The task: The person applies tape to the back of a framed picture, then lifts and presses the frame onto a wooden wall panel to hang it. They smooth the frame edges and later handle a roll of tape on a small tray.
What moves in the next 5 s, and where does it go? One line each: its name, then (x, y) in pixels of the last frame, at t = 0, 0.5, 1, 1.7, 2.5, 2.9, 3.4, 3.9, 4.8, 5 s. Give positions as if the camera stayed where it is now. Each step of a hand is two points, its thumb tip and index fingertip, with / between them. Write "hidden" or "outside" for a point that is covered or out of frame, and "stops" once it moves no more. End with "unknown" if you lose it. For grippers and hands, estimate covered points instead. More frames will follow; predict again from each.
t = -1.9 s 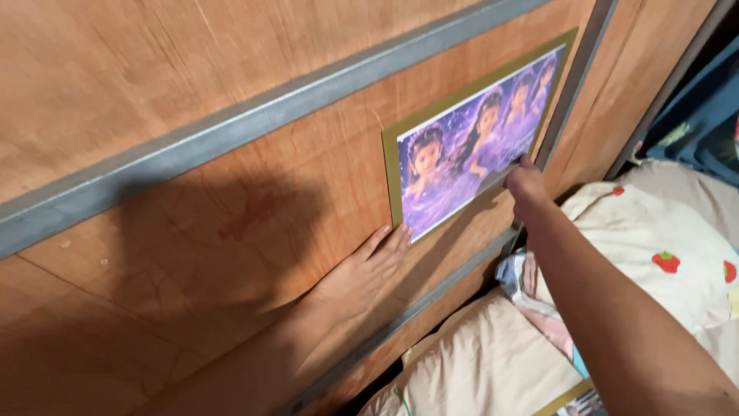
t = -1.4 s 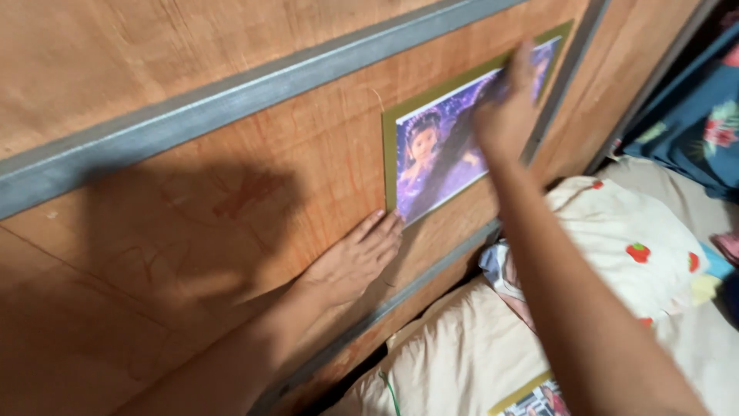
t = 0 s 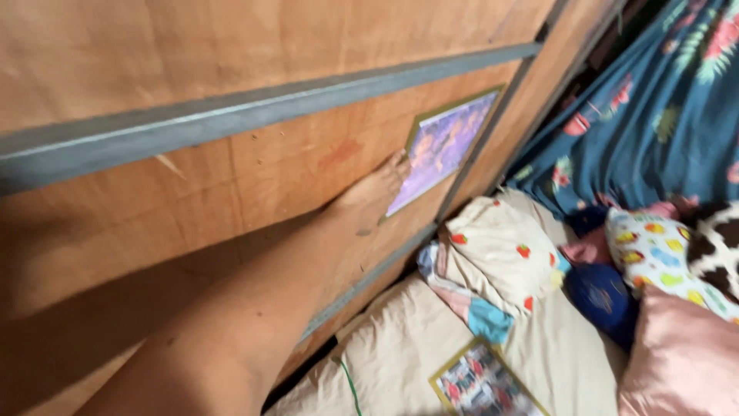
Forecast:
gold-bordered photo collage with white back: (485, 385) (485, 385) (485, 385) (485, 385) (485, 385) (496, 363) (493, 363) (547, 359) outside outside
left hand: (373, 216)/(386, 186) (378, 216)/(395, 187) (400, 246)/(405, 210) outside (458, 367)/(446, 360) (456, 353)/(446, 354) (457, 348)/(450, 353) (514, 354)/(497, 348) outside outside
right hand: (603, 401)/(643, 389) outside outside outside outside outside outside outside outside outside

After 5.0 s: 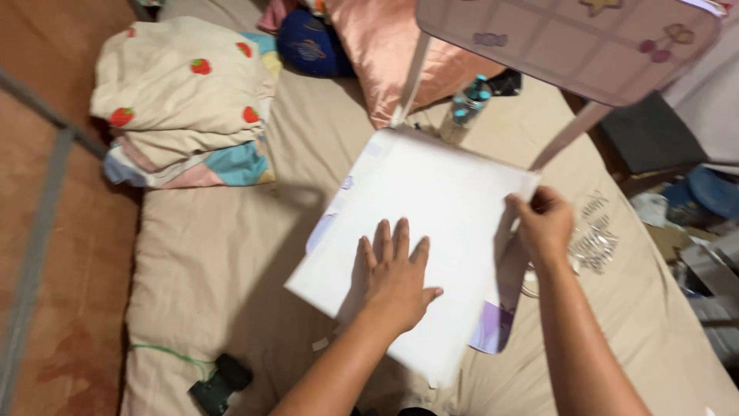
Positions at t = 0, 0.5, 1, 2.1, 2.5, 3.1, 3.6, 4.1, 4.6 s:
gold-bordered photo collage with white back: (418, 245) (422, 234) (426, 215) stops
roll of white tape: (531, 281) (531, 281) (547, 279) (546, 285) (548, 241) (471, 235) (481, 229) (471, 248) (458, 251)
left hand: (442, 293)/(428, 239) (453, 281)/(443, 226) (487, 234)/(477, 186) (486, 229)/(476, 181) (481, 222)/(472, 190) (454, 241)/(468, 229) (497, 260)/(498, 231) (476, 268)/(485, 245) (465, 269)/(477, 241)
right hand: (511, 198)/(521, 192) (500, 191)/(532, 171) (558, 290)/(553, 280) (575, 283)/(557, 281) (601, 235)/(572, 270) (517, 225)/(491, 231) (495, 262)/(509, 245) (490, 261)/(494, 236) (490, 249)/(492, 241)

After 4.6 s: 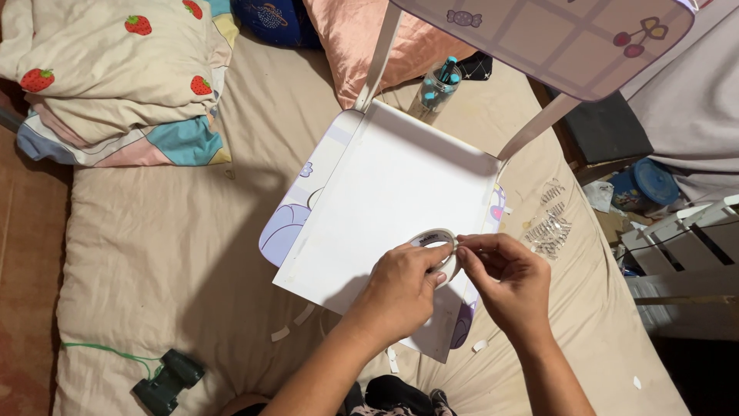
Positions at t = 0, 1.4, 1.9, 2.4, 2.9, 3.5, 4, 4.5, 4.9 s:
gold-bordered photo collage with white back: (393, 224) (393, 224) (393, 224) (393, 224) (393, 224) (393, 224) (403, 207) (402, 191) (402, 195)
roll of white tape: (434, 257) (467, 247) (468, 249) (458, 243) (446, 150) (427, 157) stops
short strip of white tape: hidden (429, 246) (429, 249) (429, 252) (430, 254) (454, 283) (480, 290) (454, 289) (452, 290)
left hand: (440, 274)/(451, 246) (413, 241)/(410, 235) (444, 253)/(441, 247) (434, 233)/(437, 240) (426, 266)/(432, 242) (456, 289)/(427, 199) (437, 286)/(453, 259) (446, 296)/(451, 246) (447, 305)/(451, 247)
right hand: (464, 253)/(465, 245) (451, 259)/(450, 242) (462, 254)/(456, 243) (457, 226)/(460, 237) (441, 174)/(446, 137) (467, 270)/(465, 263) (503, 270)/(496, 262) (466, 272)/(459, 267) (461, 274)/(456, 267)

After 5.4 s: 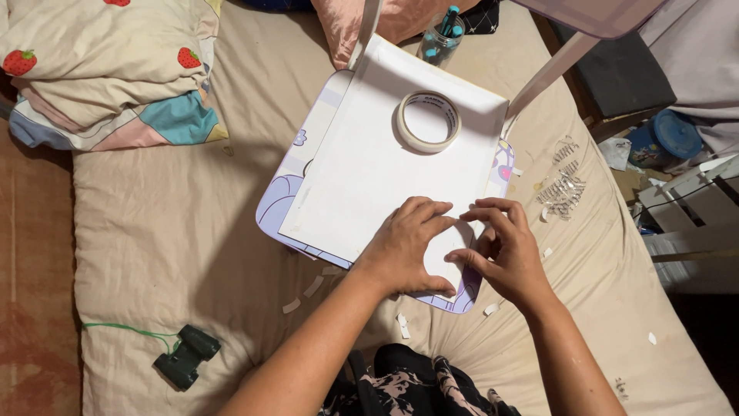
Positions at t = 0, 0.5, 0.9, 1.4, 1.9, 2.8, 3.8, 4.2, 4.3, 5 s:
roll of white tape: (427, 121) (427, 121) (431, 145) (447, 183) (466, 198) (454, 206) (402, 169) (393, 170) stops
short strip of white tape: hidden hidden hidden hidden (431, 208) hidden (355, 197) (417, 216) (438, 223) (479, 192)
left hand: (450, 293)/(453, 222) (447, 304)/(453, 223) (453, 272)/(447, 222) (434, 183)/(425, 173) (418, 200)/(404, 203) (421, 218)/(424, 219) (360, 205)/(355, 189) (418, 227)/(424, 202) (442, 238)/(445, 211) (456, 283)/(463, 240)
right hand: (451, 254)/(463, 221) (464, 209)/(470, 201) (442, 177)/(441, 155) (450, 212)/(451, 194) (444, 215)/(461, 190) (436, 228)/(437, 212) (391, 180)/(386, 165) (435, 206)/(435, 200) (459, 211)/(461, 206) (496, 177)/(494, 177)

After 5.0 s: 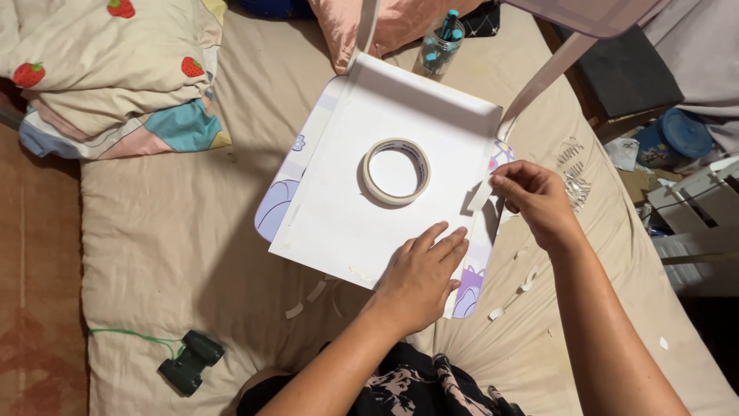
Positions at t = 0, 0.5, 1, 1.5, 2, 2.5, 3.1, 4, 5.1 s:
roll of white tape: (395, 171) (395, 171) (395, 171) (395, 171) (395, 171) (395, 171) (395, 171) (434, 188) (428, 202)
short strip of white tape: (480, 194) (469, 207) (466, 203) (469, 204) (472, 213) stops
left hand: (457, 287)/(464, 243) (448, 293)/(458, 255) (444, 293)/(460, 250) (444, 295)/(460, 248) (443, 297)/(459, 248) (442, 294)/(459, 247) (422, 250)/(426, 228) (404, 187)/(395, 168) (397, 247)/(403, 205)
right hand: (497, 179)/(495, 179) (483, 191)/(482, 190) (479, 189)/(480, 190) (479, 190)/(479, 190) (469, 194)/(505, 180) (466, 200)/(511, 166) (459, 181)/(461, 160) (426, 208)/(432, 181) (402, 237)/(395, 221)

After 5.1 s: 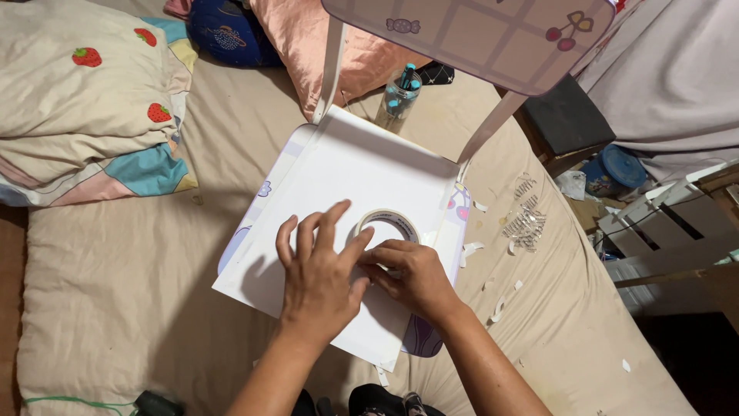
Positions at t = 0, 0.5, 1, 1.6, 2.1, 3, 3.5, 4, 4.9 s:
roll of white tape: (387, 237) (390, 235) (387, 209) (358, 211) stops
short strip of white tape: hidden hidden hidden (365, 225) (449, 222) (465, 200) (463, 198) (460, 196) (453, 196)
left hand: (363, 281)/(365, 240) (358, 261)/(359, 250) (364, 225)/(374, 194) (363, 243)/(330, 162) (426, 251)/(415, 190) (424, 330)/(431, 283) (437, 258)/(452, 211) (436, 242)/(455, 206) (439, 233)/(452, 207)
right hand: (368, 270)/(360, 256) (370, 265)/(363, 253) (373, 207)/(375, 196) (387, 217)/(376, 216) (468, 201)/(467, 201) (477, 188)/(477, 190) (472, 187)/(475, 188) (466, 186)/(474, 184) (458, 172)/(467, 184)

